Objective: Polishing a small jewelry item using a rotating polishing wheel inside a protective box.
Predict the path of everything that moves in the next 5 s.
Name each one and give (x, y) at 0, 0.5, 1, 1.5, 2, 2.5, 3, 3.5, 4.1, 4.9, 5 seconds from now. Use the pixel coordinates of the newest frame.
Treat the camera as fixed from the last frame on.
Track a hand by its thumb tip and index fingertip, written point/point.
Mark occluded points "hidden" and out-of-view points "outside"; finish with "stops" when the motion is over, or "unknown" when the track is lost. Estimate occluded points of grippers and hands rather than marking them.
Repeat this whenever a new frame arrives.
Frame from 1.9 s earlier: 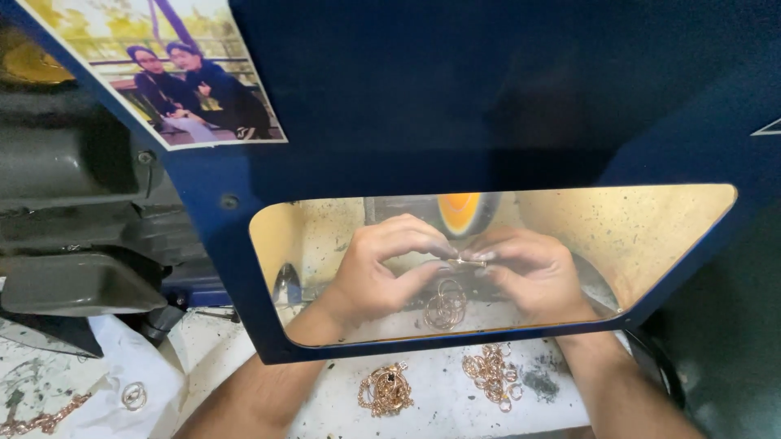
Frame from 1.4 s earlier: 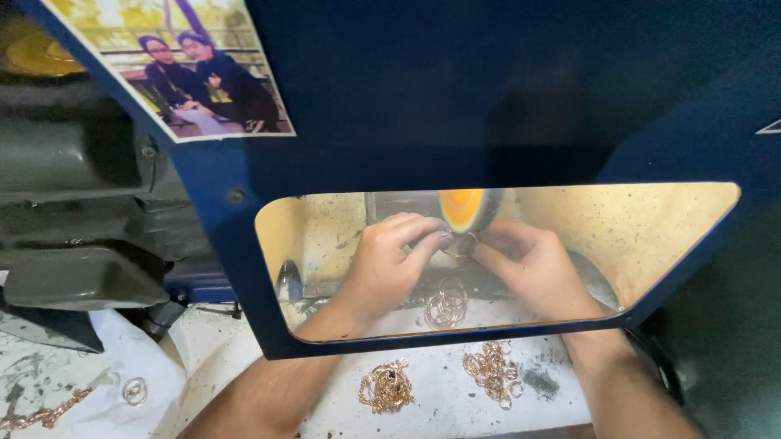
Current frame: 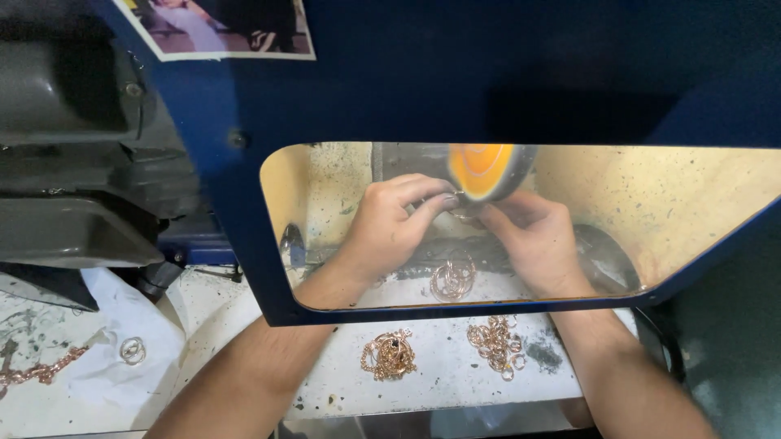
rose gold bangle: (465, 207) (466, 312) (462, 305) (473, 249) (474, 210) (478, 212) (462, 205) (466, 206) (476, 207) (456, 207) (459, 224)
left hand: (450, 193)/(460, 191) (449, 308)/(465, 297) (455, 301)/(467, 289) (460, 254)/(471, 241) (466, 204)/(468, 196) (467, 206)/(469, 201) (453, 194)/(452, 191) (453, 196)/(457, 193) (464, 197)/(468, 195) (447, 200)/(446, 205) (457, 226)/(450, 221)
right hand: (469, 209)/(471, 198) (475, 333)/(478, 336) (473, 325)/(479, 328) (482, 254)/(481, 250) (485, 208)/(481, 200) (482, 211)/(488, 204) (472, 204)/(466, 197) (472, 211)/(466, 201) (489, 202)/(483, 203) (465, 206)/(459, 209) (478, 220)/(475, 208)

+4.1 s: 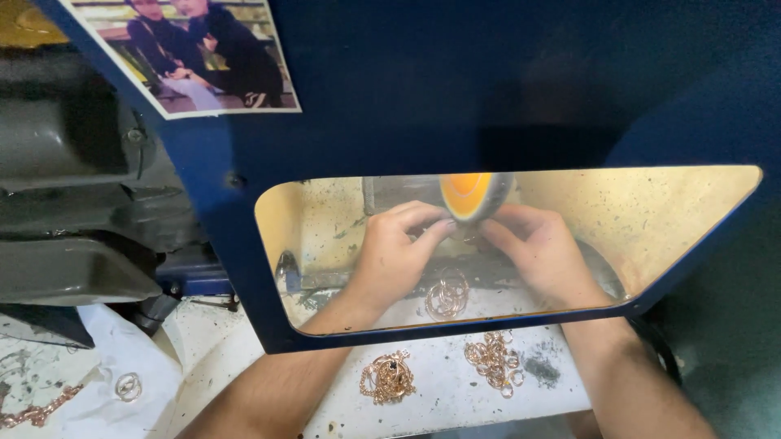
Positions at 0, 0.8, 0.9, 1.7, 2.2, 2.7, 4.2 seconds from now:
rose gold bangle: (465, 228) (445, 229) (449, 245) (450, 291) hidden hidden hidden
rose gold bangle: hidden hidden hidden hidden (397, 373) (467, 258) (455, 223)
left hand: (453, 219)/(456, 217) (436, 222)/(435, 227) (446, 248)/(440, 243) (433, 226)/(425, 229) (433, 225)/(426, 225) (453, 263)/(457, 258) (445, 212)/(452, 213)
right hand: (477, 223)/(471, 223) (454, 228)/(449, 230) (467, 241)/(464, 229) (464, 325)/(458, 301) (404, 381)/(402, 372) (480, 259)/(472, 256) (468, 221)/(457, 212)

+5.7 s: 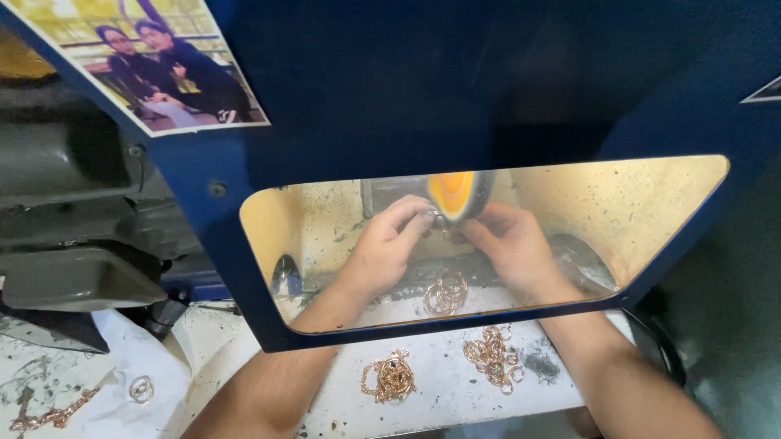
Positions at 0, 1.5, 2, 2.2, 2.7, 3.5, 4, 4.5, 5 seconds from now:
rose gold bangle: (445, 224) (449, 240) (447, 225) (446, 224) (453, 232) (449, 228) (451, 225) (444, 241) (448, 239)
left hand: (431, 211)/(446, 217) (437, 236)/(444, 229) (436, 218)/(444, 210) (436, 215)/(445, 209) (450, 236)/(458, 233) (447, 224)/(453, 215) (434, 213)/(445, 212) (432, 242)/(442, 232) (447, 242)/(451, 228)
right hand: (455, 223)/(447, 219) (459, 242)/(453, 228) (457, 223)/(443, 219) (453, 221)/(444, 218) (462, 234)/(456, 222) (468, 214)/(466, 206) (461, 220)/(457, 217) (456, 251)/(456, 237) (459, 247)/(460, 232)

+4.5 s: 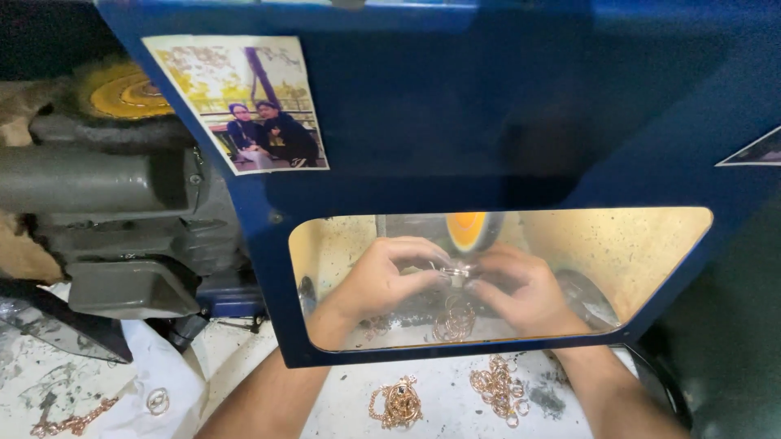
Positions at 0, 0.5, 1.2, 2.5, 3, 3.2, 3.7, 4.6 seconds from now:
rose gold bangle: (455, 272) (459, 270) (461, 258) (455, 268) (460, 261) (462, 259) (459, 256) (463, 264)
left hand: (444, 273)/(454, 264) (458, 273)/(462, 261) (451, 246)/(455, 241) (455, 267)/(456, 257) (448, 256)/(455, 247) (448, 247)/(453, 242) (445, 243)/(451, 239) (462, 253)/(464, 259)
right hand: (466, 282)/(466, 269) (469, 278)/(470, 265) (463, 257)/(454, 256) (462, 274)/(457, 263) (470, 263)/(460, 261) (468, 257)/(456, 256) (463, 256)/(453, 254) (461, 273)/(468, 265)

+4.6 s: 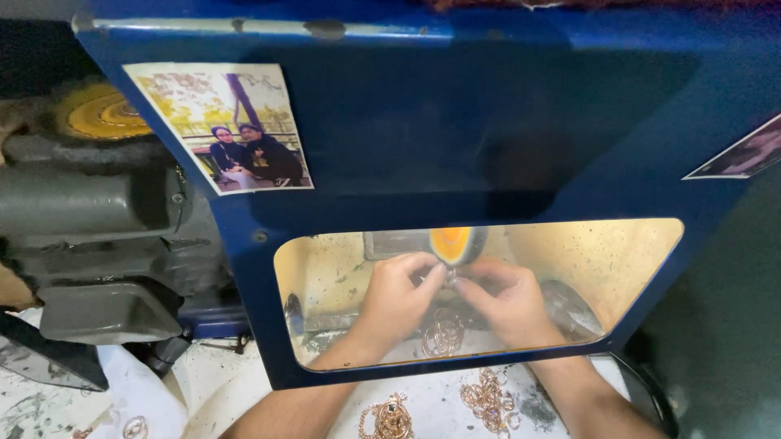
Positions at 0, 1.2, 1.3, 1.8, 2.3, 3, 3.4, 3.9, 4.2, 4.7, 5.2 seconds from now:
left hand: (449, 265)/(451, 271) (449, 272)/(455, 281) (446, 271)/(452, 278) (447, 269)/(447, 268) (452, 267)/(453, 273) (452, 267)/(452, 276) (449, 270)/(454, 278) (449, 272)/(453, 279) (450, 272)/(452, 282) (449, 276)/(453, 288) (450, 272)/(452, 289)

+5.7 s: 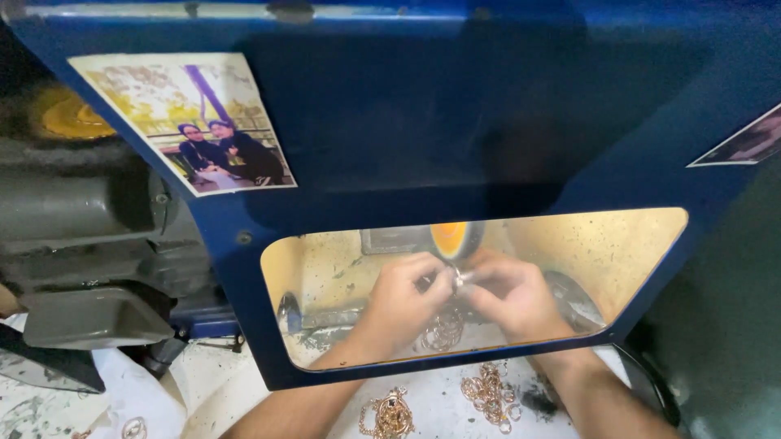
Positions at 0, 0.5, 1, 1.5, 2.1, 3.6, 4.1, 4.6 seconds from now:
rose gold bangle: (456, 280) (455, 281) (450, 282) (445, 266) (444, 283) hidden hidden hidden
rose gold bangle: hidden hidden hidden hidden hidden hidden (395, 411) (427, 327)
left hand: (453, 271)/(455, 285) (446, 280)/(448, 275) (442, 286)/(443, 281) (435, 261)/(440, 254) (431, 278)/(436, 260) (427, 264)/(432, 261) (428, 265)/(431, 260) (427, 266)/(433, 270)
right hand: (457, 289)/(459, 285) (465, 287)/(465, 279) (453, 289)/(459, 278) (456, 271)/(454, 264) (461, 286)/(461, 272) (419, 366)/(410, 359) (396, 404)/(394, 397) (424, 329)/(429, 320)

